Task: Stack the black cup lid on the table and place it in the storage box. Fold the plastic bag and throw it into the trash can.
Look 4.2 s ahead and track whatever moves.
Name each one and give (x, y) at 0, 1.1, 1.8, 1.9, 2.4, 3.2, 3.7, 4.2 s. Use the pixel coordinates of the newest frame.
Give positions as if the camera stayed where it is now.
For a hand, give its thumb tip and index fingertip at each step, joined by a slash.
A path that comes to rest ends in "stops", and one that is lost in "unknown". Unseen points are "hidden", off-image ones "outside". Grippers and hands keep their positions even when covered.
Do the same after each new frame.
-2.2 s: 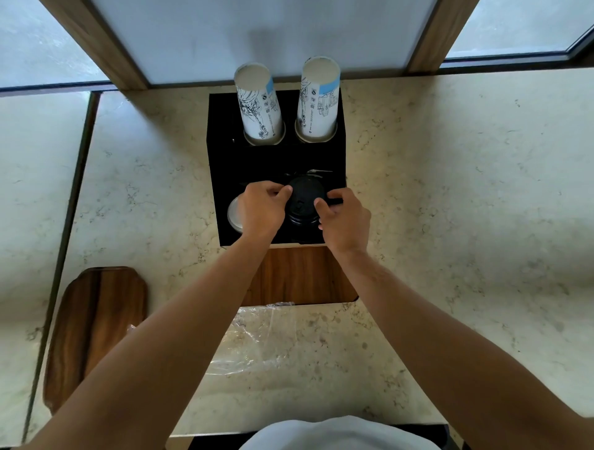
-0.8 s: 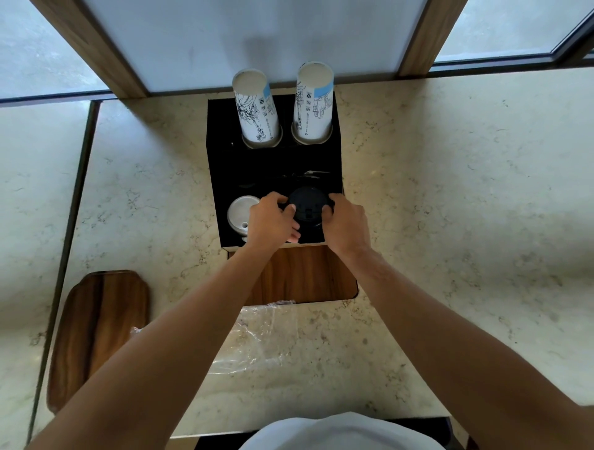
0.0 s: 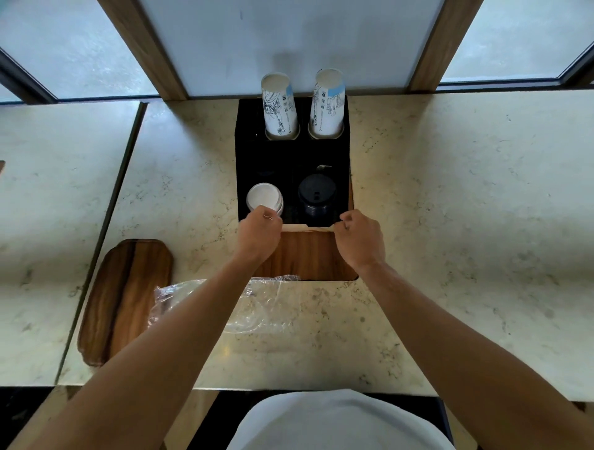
clear plastic bag: (237, 306) (230, 306) (241, 322) (248, 322) (266, 332) (274, 305) (264, 309) (264, 313)
left hand: (274, 218)/(274, 217) (218, 290)/(220, 272) (217, 311)/(220, 315) (220, 314)/(223, 317) (234, 324)/(238, 326) (235, 340)/(249, 321) (242, 332)/(243, 309) (244, 332)/(241, 320)
right hand: (341, 220)/(341, 220) (237, 342)/(237, 349) (259, 323)/(259, 325) (266, 321)/(266, 323) (286, 326)/(283, 326) (306, 326)/(297, 310) (282, 332)/(287, 336) (279, 318)/(278, 315)

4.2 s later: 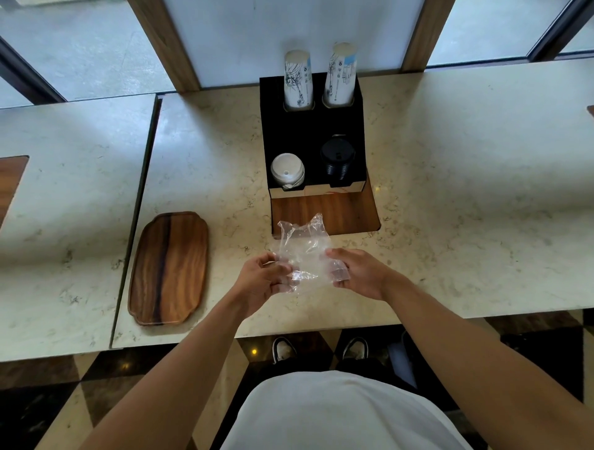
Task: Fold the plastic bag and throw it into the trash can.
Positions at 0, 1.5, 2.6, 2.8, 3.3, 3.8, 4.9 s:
clear plastic bag: (307, 255) (304, 244) (307, 259) (307, 262) (317, 275) (311, 261) (302, 266)
left hand: (292, 272)/(286, 264) (275, 265)/(286, 251) (300, 269)/(291, 254) (299, 273)/(292, 253) (308, 269)/(310, 270) (299, 255)/(302, 256) (293, 268)/(298, 252)
right hand: (324, 252)/(318, 258) (327, 254)/(316, 242) (327, 261)/(326, 242) (326, 262)/(324, 247) (318, 258)/(315, 240) (320, 261)/(321, 262) (305, 263)/(308, 258)

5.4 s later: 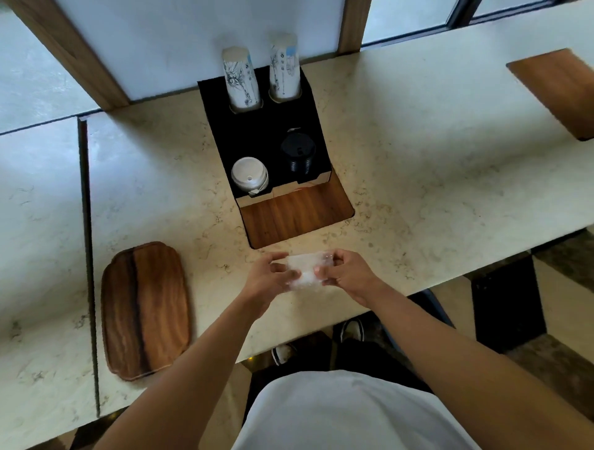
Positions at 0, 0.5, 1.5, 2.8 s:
clear plastic bag: (308, 269) (377, 288) (499, 349) (416, 322)
left hand: (302, 278)/(293, 262) (364, 294)/(360, 285) (485, 342)/(484, 331) (417, 311)/(409, 304)
right hand: (316, 271)/(319, 261) (387, 296)/(387, 287) (502, 364)/(511, 362) (423, 328)/(424, 330)

